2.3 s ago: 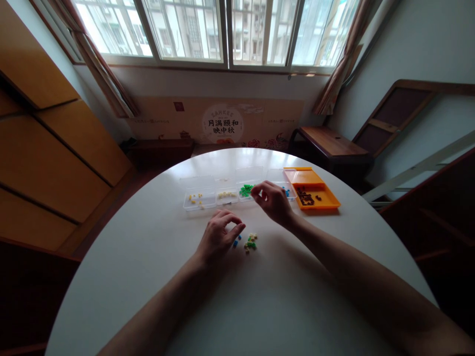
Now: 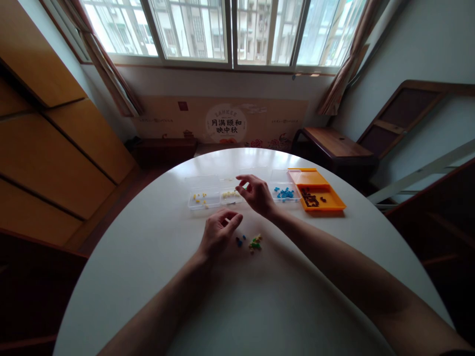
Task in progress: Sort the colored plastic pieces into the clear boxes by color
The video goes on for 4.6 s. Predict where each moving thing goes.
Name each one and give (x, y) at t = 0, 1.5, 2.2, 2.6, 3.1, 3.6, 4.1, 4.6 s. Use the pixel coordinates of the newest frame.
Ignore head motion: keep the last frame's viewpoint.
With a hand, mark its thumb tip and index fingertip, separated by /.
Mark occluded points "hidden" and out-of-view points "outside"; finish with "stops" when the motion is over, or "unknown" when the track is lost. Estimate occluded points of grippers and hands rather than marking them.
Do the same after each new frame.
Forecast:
small brown plastic piece: (244, 237) (246, 225) (313, 183) hidden hidden hidden hidden hidden
small blue plastic piece: hidden (245, 237) (245, 237) (245, 237) (249, 233) (254, 231) (288, 186) hidden
small blue plastic piece: (240, 244) (240, 244) (240, 244) (240, 244) (240, 244) (240, 244) (240, 244) (252, 235)
left hand: (243, 216)/(242, 220) (247, 227)/(245, 224) (239, 229)/(244, 232) (239, 243)/(241, 240) (248, 232)/(248, 234) (253, 227)/(251, 232) (251, 225)/(250, 229) (241, 234)/(248, 234)
right hand: (238, 187)/(235, 180) (247, 230)/(245, 227) (313, 182)/(312, 179) (302, 186)/(300, 184) (264, 225)/(260, 222) (254, 235)/(257, 234) (289, 188)/(289, 188) (288, 192)/(284, 190)

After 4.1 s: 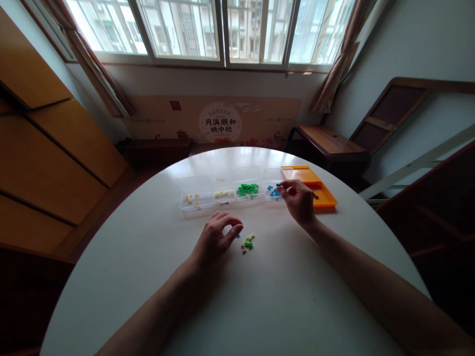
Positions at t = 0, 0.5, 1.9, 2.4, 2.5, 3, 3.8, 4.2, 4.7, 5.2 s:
small blue plastic piece: (238, 236) (238, 236) (258, 204) (279, 187) hidden hidden hidden hidden hidden hidden
small cream plastic piece: hidden hidden hidden hidden hidden hidden (243, 229) (244, 233) (242, 218) (231, 194)
left hand: (241, 225)/(241, 229) (232, 235)/(239, 234) (244, 232)/(241, 233) (237, 233)/(240, 237) (237, 239)/(242, 240) (241, 242)/(244, 246) (242, 228)/(240, 229) (244, 231)/(236, 234) (249, 242)/(235, 242) (248, 256)/(237, 245)
right hand: (279, 187)/(280, 186) (278, 191)/(275, 189) (261, 205)/(258, 207) (280, 189)/(278, 188) (276, 193)/(273, 193) (262, 210)/(258, 212) (245, 232)/(243, 231) (242, 236)/(244, 237) (245, 221)/(243, 223) (233, 196)/(229, 192)

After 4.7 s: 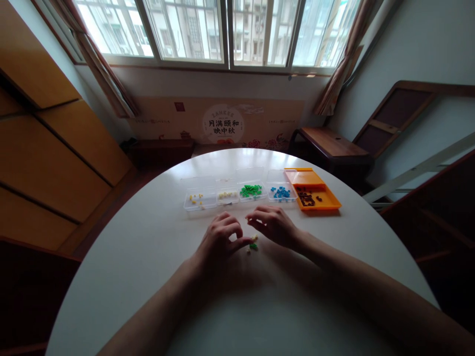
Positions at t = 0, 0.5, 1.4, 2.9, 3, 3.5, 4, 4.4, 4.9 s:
small cream plastic piece: (246, 219) (237, 194) hidden hidden hidden hidden hidden hidden hidden
small yellow plastic piece: hidden hidden hidden hidden hidden hidden hidden (248, 235) (227, 212)
left hand: (254, 242)/(240, 243) (253, 257)/(242, 245) (242, 226)/(238, 230) (242, 237)/(251, 233) (244, 240)/(257, 236) (245, 237)/(249, 241) (242, 234)/(248, 235) (251, 235)/(245, 237) (226, 212)/(224, 213)
right hand: (250, 222)/(248, 223) (238, 197)/(234, 192) (251, 224)/(246, 223) (254, 213)/(251, 212) (259, 215)/(256, 214) (263, 234)/(259, 237) (259, 241)/(257, 245) (250, 235)/(250, 236) (252, 232)/(249, 232)

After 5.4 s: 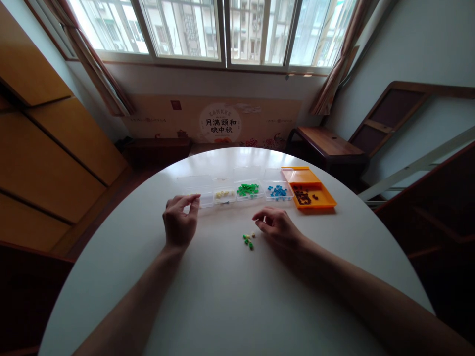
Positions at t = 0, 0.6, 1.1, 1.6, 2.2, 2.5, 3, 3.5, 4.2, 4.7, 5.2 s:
small yellow plastic piece: (254, 235) (252, 235) (246, 233) (239, 224) (223, 199) (218, 184) hidden hidden hidden hidden hidden
small green plastic piece: hidden hidden hidden hidden hidden hidden (246, 237) (246, 237) (246, 230) (245, 228) (248, 199)
left hand: (198, 198)/(199, 196) (237, 228)/(241, 226) (245, 234)/(243, 234) (237, 223)/(235, 224) (221, 199)/(219, 200) (216, 183)/(214, 187) (237, 219)/(238, 219) (241, 234)/(243, 239) (246, 230)/(244, 234) (245, 230)/(242, 229) (248, 243)/(245, 243)
right hand: (258, 223)/(253, 223) (256, 235)/(254, 236) (247, 233)/(247, 234) (247, 234)/(242, 233) (249, 232)/(243, 232) (249, 232)/(244, 233) (258, 225)/(250, 223) (254, 223)/(250, 223) (251, 224)/(249, 228) (248, 229)/(245, 230) (251, 200)/(247, 200)

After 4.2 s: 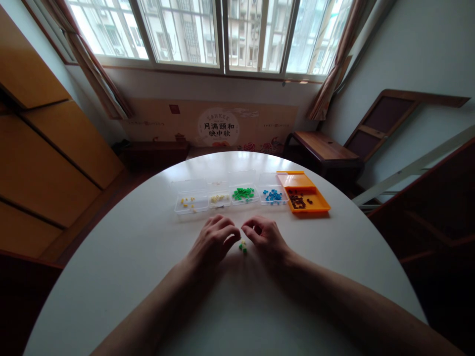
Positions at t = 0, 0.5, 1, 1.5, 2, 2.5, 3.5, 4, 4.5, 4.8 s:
small green plastic piece: (240, 235) (239, 233) (242, 204) hidden hidden hidden hidden hidden hidden hidden
left hand: (239, 235)/(238, 239) (238, 235)/(235, 234) (241, 249)/(238, 248) (235, 249)/(241, 250) (239, 244)/(239, 250) (236, 228)/(236, 232) (240, 244)/(245, 246) (238, 243)/(240, 247) (242, 245)/(243, 250) (240, 239)/(240, 243)
right hand: (245, 229)/(243, 233) (242, 235)/(238, 235) (245, 205)/(241, 205) (253, 207)/(249, 206) (250, 219)/(246, 219) (238, 234)/(236, 234) (255, 213)/(251, 209) (249, 228)/(244, 228) (252, 233)/(245, 235) (251, 233)/(245, 235)

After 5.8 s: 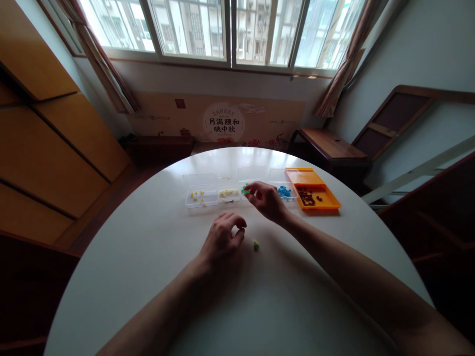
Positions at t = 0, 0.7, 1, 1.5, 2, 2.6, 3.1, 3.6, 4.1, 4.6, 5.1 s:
small cream plastic piece: (255, 242) (255, 234) (251, 227) (235, 185) hidden hidden hidden hidden hidden hidden hidden
small green plastic piece: (256, 247) (256, 247) (256, 247) (256, 247) (256, 247) (251, 237) hidden hidden hidden hidden hidden
clear plastic box lid: (195, 181) (195, 181) (195, 181) (195, 181) (195, 181) (195, 181) (195, 181) (195, 181) (198, 182) (200, 190) (198, 194)
left hand: (239, 231)/(245, 232) (253, 232)/(253, 237) (250, 226)/(247, 231) (244, 222)/(241, 231) (243, 221)/(243, 225) (242, 222)/(243, 226) (242, 222)/(243, 227) (227, 204)/(222, 185) (217, 201)/(213, 179) (222, 204)/(214, 191) (225, 200)/(230, 191)
right hand: (246, 194)/(244, 191) (261, 223)/(257, 221) (255, 229)/(255, 232) (238, 189)/(236, 185) (262, 248)/(257, 240) (254, 236)/(253, 237) (283, 194)/(279, 191) (284, 217)/(278, 217) (282, 222)/(277, 220) (277, 211)/(273, 207) (248, 192)/(243, 168)

